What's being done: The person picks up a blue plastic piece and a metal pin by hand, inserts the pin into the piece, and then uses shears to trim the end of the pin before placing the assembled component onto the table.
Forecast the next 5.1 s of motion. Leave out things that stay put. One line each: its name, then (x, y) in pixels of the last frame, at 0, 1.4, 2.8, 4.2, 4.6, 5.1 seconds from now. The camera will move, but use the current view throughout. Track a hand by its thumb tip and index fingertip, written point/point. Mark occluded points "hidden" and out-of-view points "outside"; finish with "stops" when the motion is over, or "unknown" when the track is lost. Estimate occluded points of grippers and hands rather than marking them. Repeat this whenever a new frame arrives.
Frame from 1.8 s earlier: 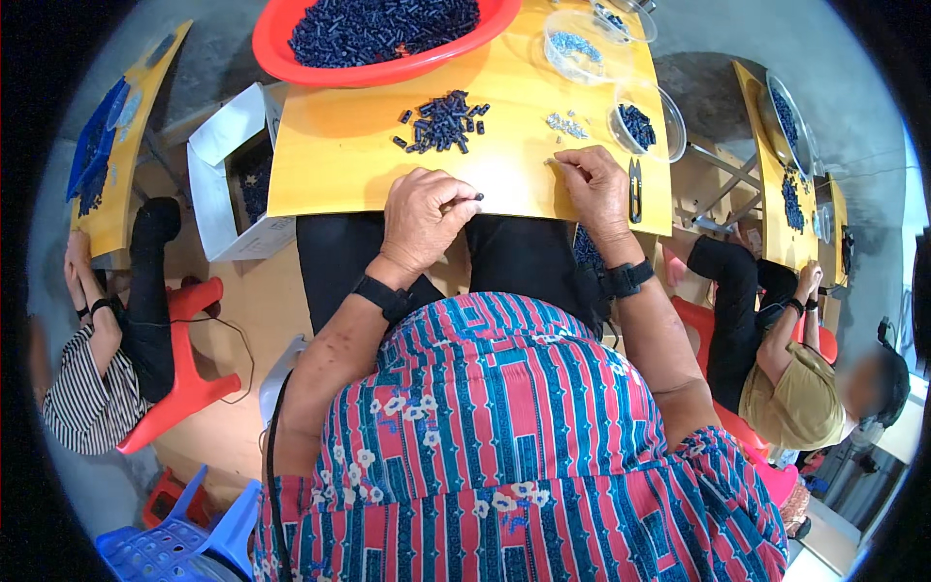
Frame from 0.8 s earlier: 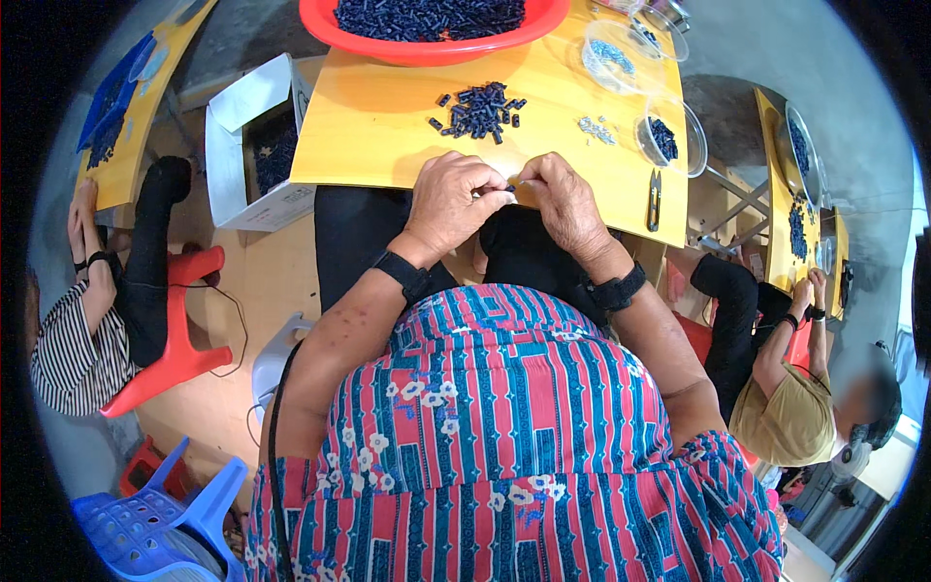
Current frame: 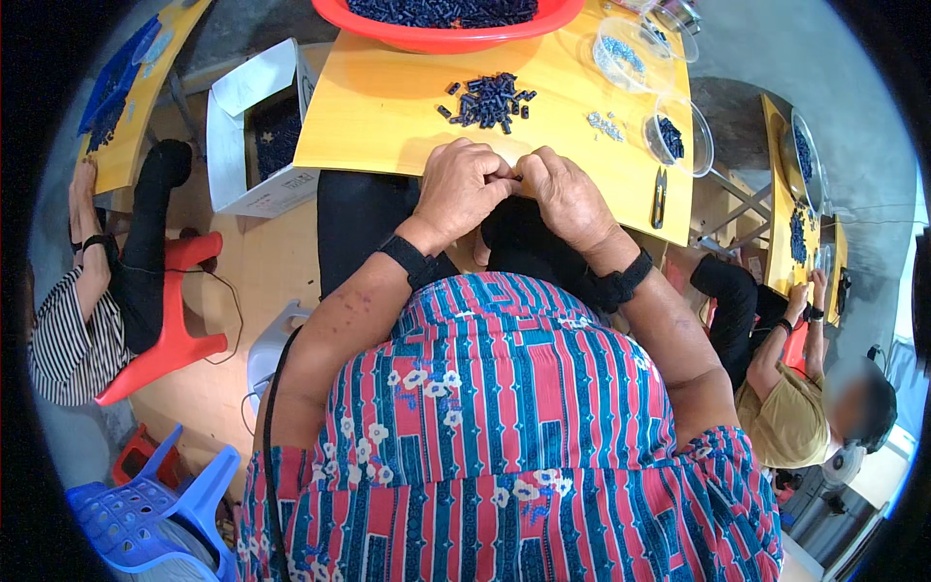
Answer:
dark blue plastic piece: hidden hidden (523, 134) hidden hidden (526, 170)
right hand: (525, 184)/(527, 175) (530, 189)/(525, 183) (532, 138)/(534, 145) (525, 164)/(528, 154) (539, 157)/(530, 147) (531, 165)/(518, 157)

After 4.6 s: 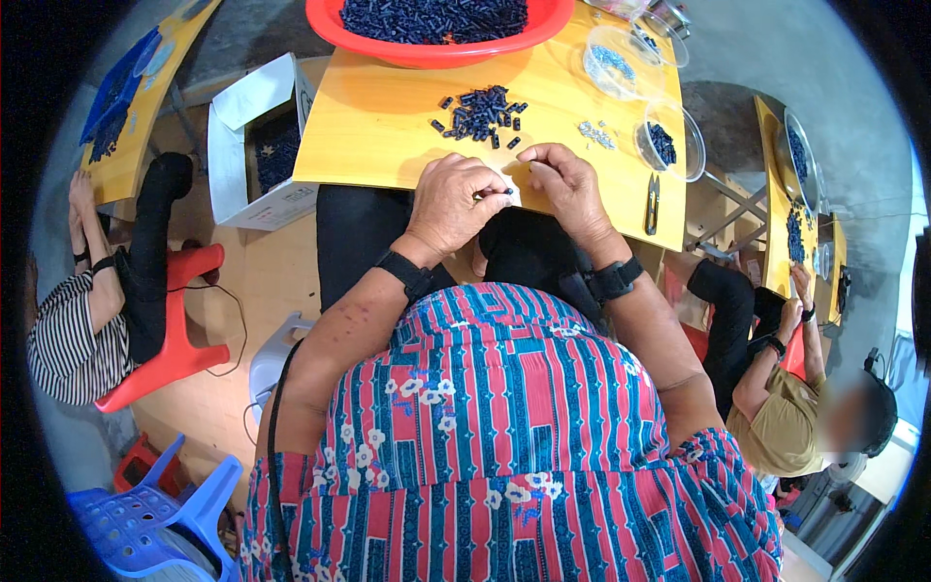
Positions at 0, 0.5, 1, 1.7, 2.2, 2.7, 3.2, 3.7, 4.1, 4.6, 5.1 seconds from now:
dark blue plastic piece: (508, 191) (510, 187) (510, 187) (511, 188) (511, 188) (512, 184) (509, 186) (520, 189) (529, 196) hidden hidden
dark blue plastic piece: hidden (518, 181) (516, 185) (516, 186) (515, 188) (516, 184) (514, 186) (523, 189) (532, 196) hidden hidden
right hand: (531, 168)/(523, 158) (524, 175)/(511, 168) (522, 181)/(509, 173) (523, 182)/(511, 174) (519, 184)/(509, 180) (522, 183)/(511, 172) (520, 182)/(509, 175) (530, 191)/(524, 182) (544, 158)/(536, 138) (496, 148)/(499, 118) (462, 189)/(470, 134)

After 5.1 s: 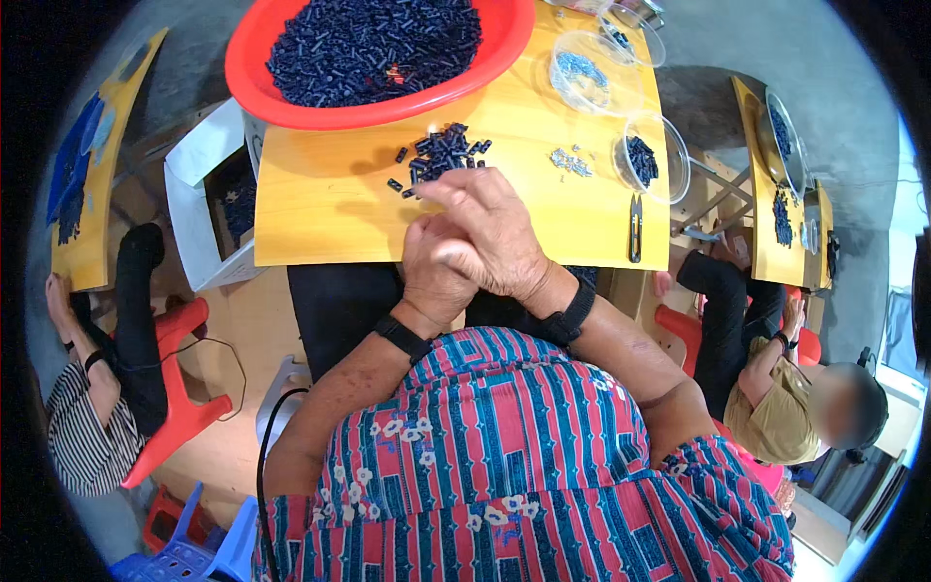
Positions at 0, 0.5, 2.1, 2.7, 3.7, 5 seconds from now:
dark blue plastic piece: hidden hidden (476, 228) (510, 214) hidden hidden
dark blue plastic piece: hidden hidden (479, 228) (515, 214) hidden hidden
dark blue plastic piece: (470, 201) (470, 201) (470, 201) (470, 201) (475, 197) (465, 244)
left hand: (495, 249)/(486, 233) (492, 255)/(483, 228) (480, 241)/(472, 240) (469, 231)/(470, 229) (476, 259)/(473, 254) (463, 235)/(462, 224)
right hand: (426, 258)/(427, 191) (428, 300)/(412, 224) (490, 234)/(477, 219) (512, 222)/(511, 198) (482, 192)/(476, 185) (478, 228)/(475, 222)

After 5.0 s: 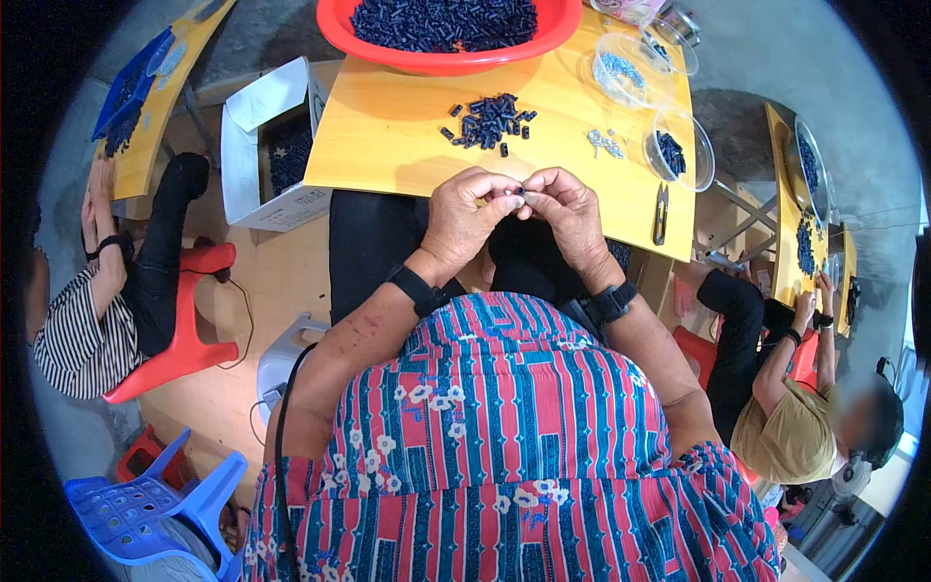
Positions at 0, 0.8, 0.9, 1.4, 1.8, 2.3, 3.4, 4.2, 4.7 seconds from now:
dark blue plastic piece: hidden hidden hidden hidden hidden (522, 145) (555, 180) (543, 187) hidden
right hand: (527, 196)/(525, 190) (527, 152)/(525, 147) (525, 150)/(524, 146) (534, 162)/(531, 157) (531, 150)/(530, 136) (529, 148)/(528, 143) (553, 189)/(554, 182) (543, 195)/(542, 189) (607, 177)/(603, 168)

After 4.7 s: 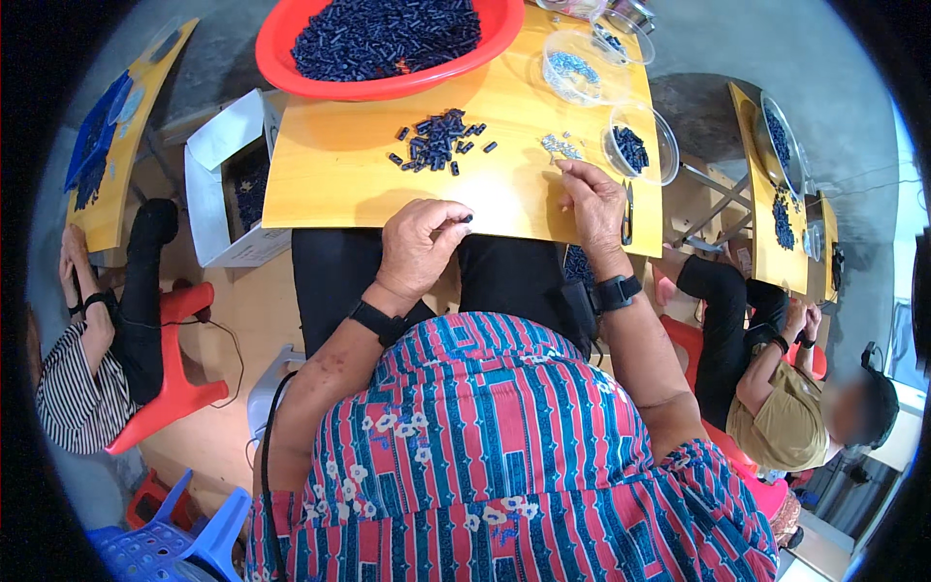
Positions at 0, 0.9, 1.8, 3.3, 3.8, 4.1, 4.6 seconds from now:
dark blue plastic piece: (467, 218) (467, 219) (468, 221) (473, 214) (474, 202) stops
small metal pin: hidden (554, 157) (518, 139) (477, 211) (482, 201) stops
left hand: (463, 229)/(464, 216) (463, 230)/(465, 217) (463, 231)/(464, 219) (472, 223)/(465, 212) (475, 208)/(471, 204) stops
right hand: (560, 176)/(554, 168) (559, 167)/(561, 161) (529, 145)/(524, 140) (490, 211)/(486, 207) (487, 211)/(488, 201) (486, 202)/(481, 193) (494, 205)/(483, 195)

